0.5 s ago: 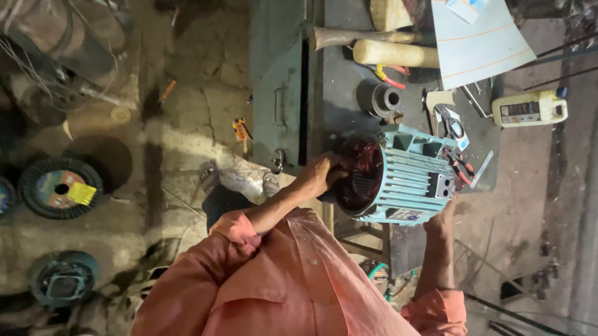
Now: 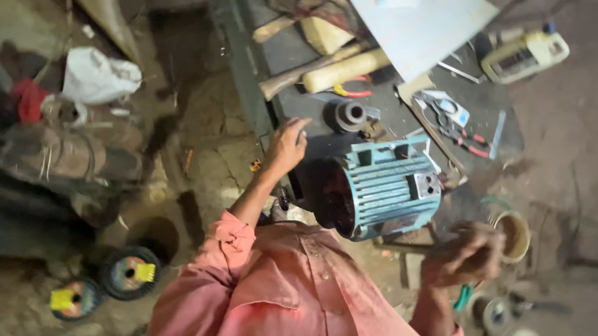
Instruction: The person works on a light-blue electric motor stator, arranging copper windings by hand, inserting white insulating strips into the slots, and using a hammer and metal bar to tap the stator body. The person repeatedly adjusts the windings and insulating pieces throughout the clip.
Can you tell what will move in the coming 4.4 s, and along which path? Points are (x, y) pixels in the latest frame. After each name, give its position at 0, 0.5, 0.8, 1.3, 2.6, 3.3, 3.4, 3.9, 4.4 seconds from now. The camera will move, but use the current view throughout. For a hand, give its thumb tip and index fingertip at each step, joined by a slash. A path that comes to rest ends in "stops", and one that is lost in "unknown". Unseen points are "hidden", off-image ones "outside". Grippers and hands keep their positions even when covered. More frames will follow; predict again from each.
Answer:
wooden club with green band: (308, 71) (308, 71) (308, 71) (308, 71) (297, 122) (332, 257) (346, 250) (388, 212) (398, 208)
flat dark metal bar: (322, 97) (322, 97) (347, 79) (333, 85) (262, 124) (324, 163) (340, 162) (371, 161) (370, 158)
left hand: (302, 135)/(307, 119) (301, 96)/(301, 70) (309, 90)/(304, 76) (304, 109)/(304, 102) (240, 142)/(231, 148) (297, 174)/(295, 178) (322, 173)/(315, 181) (372, 161)/(366, 172) (376, 155)/(371, 165)
right hand: (477, 235)/(459, 238) (313, 174)/(314, 180) (303, 138)/(305, 146) (314, 109)/(313, 120) (267, 205)/(308, 171) (319, 245)/(334, 247) (330, 246)/(349, 249) (378, 220)/(407, 211) (387, 210)/(415, 200)

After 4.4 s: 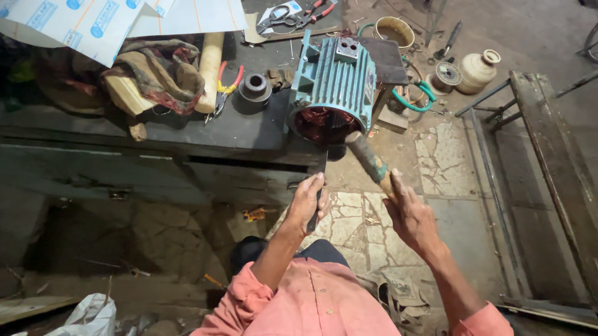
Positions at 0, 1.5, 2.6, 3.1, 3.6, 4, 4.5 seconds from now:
wooden club with green band: (391, 187) (389, 198) (381, 203) (377, 203) (351, 226) (279, 170) (246, 144)
flat dark metal bar: (319, 191) (304, 204) (308, 210) (304, 212) (278, 199) (245, 145) (227, 140)
left hand: (321, 175)/(327, 186) (304, 182)/(310, 195) (307, 194)/(313, 208) (303, 195)/(311, 207) (273, 233)/(275, 235) (256, 167)/(250, 153) (241, 161)/(226, 144)
right hand: (385, 204)/(395, 172) (372, 202)/(362, 171) (370, 214)/(365, 181) (365, 211)/(359, 180) (338, 239)/(341, 210) (269, 177)/(277, 140) (245, 162)/(244, 141)

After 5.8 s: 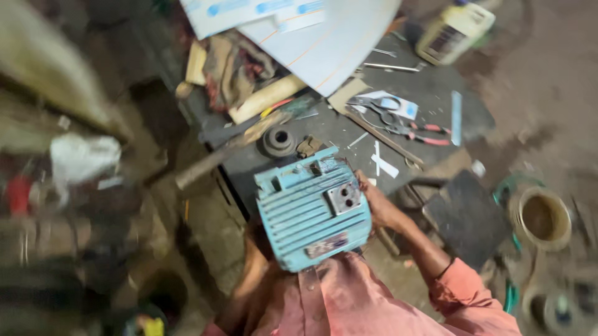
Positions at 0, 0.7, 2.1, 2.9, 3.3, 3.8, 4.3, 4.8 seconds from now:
light-blue motor stator: (313, 210) (318, 224) (311, 220) (312, 224) (312, 222) (327, 203) (332, 208) (339, 204)
left hand: (262, 219)/(271, 215) (249, 222)/(258, 214) (259, 228)/(261, 221) (262, 229)/(260, 224) (263, 229)/(259, 224) (274, 225)/(268, 216) (271, 238)/(267, 224) (286, 225)/(276, 211)
right hand: (351, 191)/(342, 184) (361, 214)/(356, 215) (342, 205)/(334, 211) (348, 218)/(339, 213) (352, 224)/(347, 221) (363, 225)/(357, 211) (375, 213)/(373, 201) (375, 208)/(374, 195)

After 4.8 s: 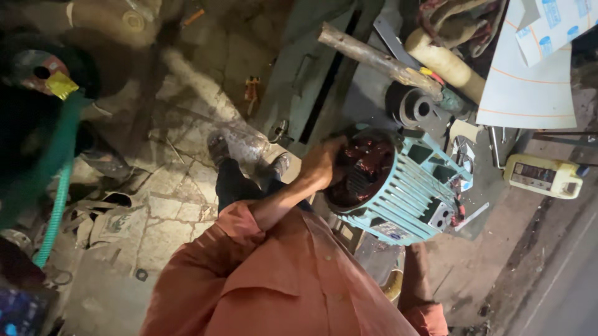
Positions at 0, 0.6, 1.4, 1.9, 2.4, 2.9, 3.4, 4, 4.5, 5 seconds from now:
light-blue motor stator: (397, 185) (391, 189) (372, 184) (382, 179) (396, 171) (396, 174) (407, 200) (401, 199) (392, 197) (396, 187)
round metal pulley: (414, 107) (414, 107) (414, 107) (414, 107) (414, 107) (414, 107) (393, 86) (446, 124) (433, 136) (433, 136)
small brown rag: (404, 136) (404, 136) (404, 136) hidden hidden hidden hidden hidden (414, 162) (424, 182)
tan cardboard piece: (464, 131) (464, 131) (464, 131) (464, 131) (464, 131) (464, 131) (464, 131) (474, 117) (467, 122) (467, 122)
left hand: (344, 167)/(344, 146) (350, 153)/(349, 154) (329, 167)/(332, 153) (374, 214)/(345, 202) (418, 149)/(382, 144) (420, 173)/(399, 161) (410, 214)/(395, 191) (404, 211)/(388, 195) (398, 205)/(381, 192) (414, 175)/(389, 172)
right hand: (403, 205)/(407, 194) (400, 204)/(403, 191) (409, 218)/(404, 206) (387, 241)/(386, 229) (444, 195)/(429, 190) (446, 195)/(430, 182) (425, 125)/(434, 94) (443, 152)/(453, 134) (425, 174)/(430, 151) (427, 248)/(427, 217)

